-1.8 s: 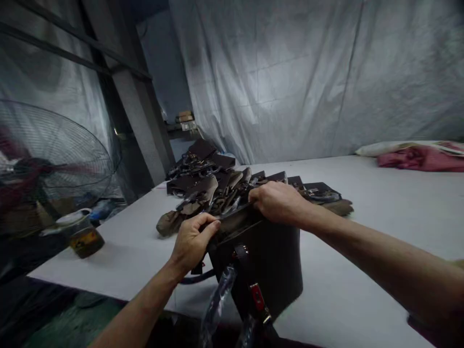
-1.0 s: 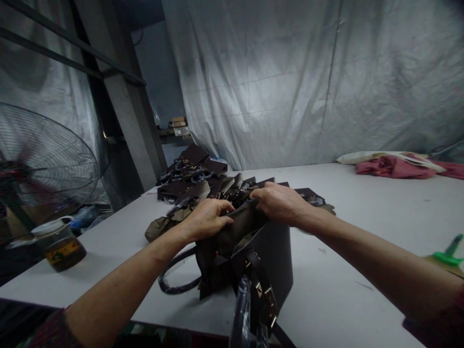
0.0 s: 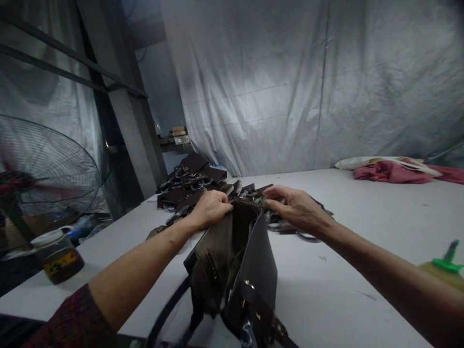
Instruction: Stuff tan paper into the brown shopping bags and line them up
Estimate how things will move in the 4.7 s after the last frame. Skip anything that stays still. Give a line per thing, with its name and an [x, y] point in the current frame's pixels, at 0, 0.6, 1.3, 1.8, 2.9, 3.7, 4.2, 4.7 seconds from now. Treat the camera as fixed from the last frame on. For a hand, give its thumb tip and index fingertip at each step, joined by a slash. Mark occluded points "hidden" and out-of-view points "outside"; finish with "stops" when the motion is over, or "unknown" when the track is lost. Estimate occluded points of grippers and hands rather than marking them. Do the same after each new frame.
dark brown handbag with olive lining: [238, 263] [218, 270] [249, 254] [251, 250] [256, 248] stops
left hand: [231, 208]/[227, 214] [218, 224]/[223, 208] [229, 214]/[232, 205] [231, 204]/[229, 209] [233, 209]/[238, 204] [241, 208]/[239, 208] [242, 205]/[239, 207] [243, 204]/[239, 207]
right hand: [266, 201]/[261, 199] [250, 289]/[233, 242] [290, 246]/[277, 218] [291, 236]/[281, 215] [277, 216]/[276, 210] [279, 227]/[281, 213] [280, 218]/[280, 213] [279, 212]/[279, 214]

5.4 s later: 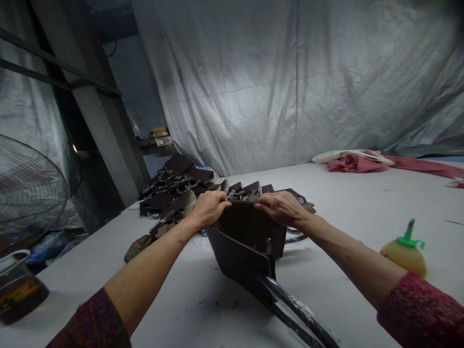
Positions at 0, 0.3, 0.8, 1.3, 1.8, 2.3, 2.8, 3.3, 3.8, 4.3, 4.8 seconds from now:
dark brown handbag with olive lining: [245, 245] [245, 246] [247, 248] [251, 250] [262, 252] [261, 251] [262, 252] [263, 253] [267, 257] [270, 258] [273, 263]
left hand: [230, 203]/[226, 206] [230, 203]/[226, 207] [231, 206]/[228, 209] [230, 217]/[224, 202] [222, 217]/[227, 209] [224, 216]/[228, 207] [224, 215]/[230, 210] [223, 216]/[233, 214] [231, 210]/[227, 214] [233, 211]/[230, 214] [234, 213]/[231, 216]
right hand: [256, 205]/[261, 209] [243, 208]/[251, 208] [237, 208]/[241, 209] [236, 208]/[238, 210] [243, 207]/[248, 212] [239, 208]/[237, 209] [236, 205]/[240, 213] [236, 204]/[239, 208] [242, 197]/[243, 194] [244, 208]/[238, 208] [241, 211]/[242, 217]

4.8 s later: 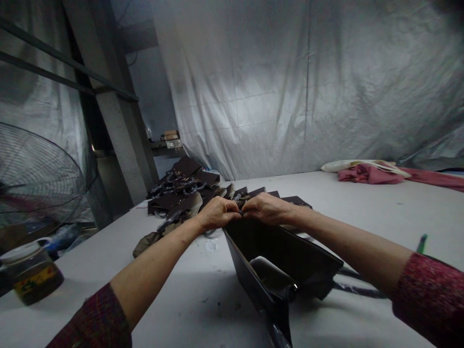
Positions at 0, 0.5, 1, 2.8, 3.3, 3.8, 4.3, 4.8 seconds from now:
dark brown handbag with olive lining: [277, 267] [278, 268] [281, 268] hidden [316, 256] [279, 265] [267, 262] [236, 150]
left hand: [241, 216]/[238, 218] [235, 222]/[238, 218] [237, 227]/[236, 217] [212, 216]/[210, 212] [239, 265]/[265, 270] [234, 265]/[229, 252] [219, 259]/[225, 249] [236, 268]/[232, 264]
right hand: [247, 214]/[247, 220] [249, 210]/[254, 215] [253, 211]/[257, 216] unknown

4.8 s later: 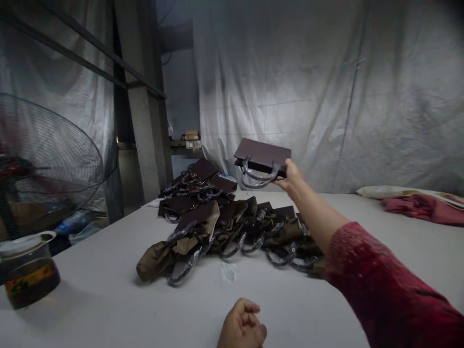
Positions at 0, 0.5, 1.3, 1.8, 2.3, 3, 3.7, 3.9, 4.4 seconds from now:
dark brown handbag with olive lining: [262, 159] [252, 192] stops
dark brown handbag with olive lining: [315, 263] [315, 263] [315, 263] [362, 255] outside outside outside outside [367, 343]
right hand: [282, 165]/[279, 166] [267, 237]/[267, 240] [370, 274]/[368, 277] [374, 250]/[371, 255] outside unknown

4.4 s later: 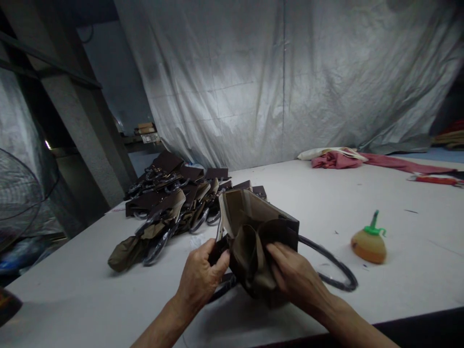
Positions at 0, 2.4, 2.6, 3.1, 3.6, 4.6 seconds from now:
dark brown handbag with olive lining: [257, 244] [233, 269] [244, 268] [246, 268] [246, 269] [248, 265]
left hand: [227, 251]/[224, 256] [176, 263]/[180, 255] [179, 258]/[181, 252] [187, 248]/[188, 233] [191, 247]/[190, 234] [188, 245]/[188, 235]
right hand: [275, 261]/[261, 248] [232, 262]/[225, 249] [227, 225]/[226, 223] [217, 221]/[221, 217] [220, 227]/[222, 219] [231, 208]/[229, 205]

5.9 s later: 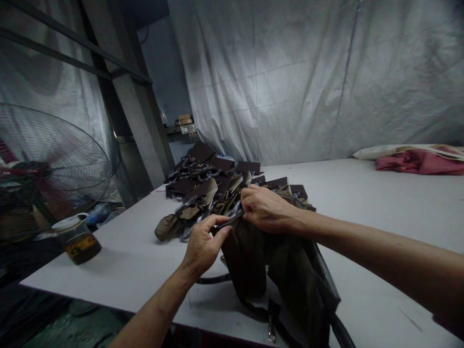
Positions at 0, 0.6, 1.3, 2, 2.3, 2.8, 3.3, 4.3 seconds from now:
dark brown handbag with olive lining: [277, 269] [284, 270] [290, 267] [278, 263] [290, 265] [288, 265] [285, 270] [231, 253]
left hand: [229, 227]/[231, 223] [227, 222]/[227, 224] [229, 223]/[229, 225] [254, 217]/[248, 217] [255, 212]/[258, 212] [256, 212]/[259, 216] [263, 204]/[258, 208] [214, 200]/[214, 203]
right hand: [246, 214]/[251, 219] [254, 214]/[257, 217] [268, 203]/[267, 206] [265, 201]/[267, 204] [278, 204]/[277, 208] [280, 199]/[278, 202] [273, 199]/[269, 199] [313, 218]/[297, 212]

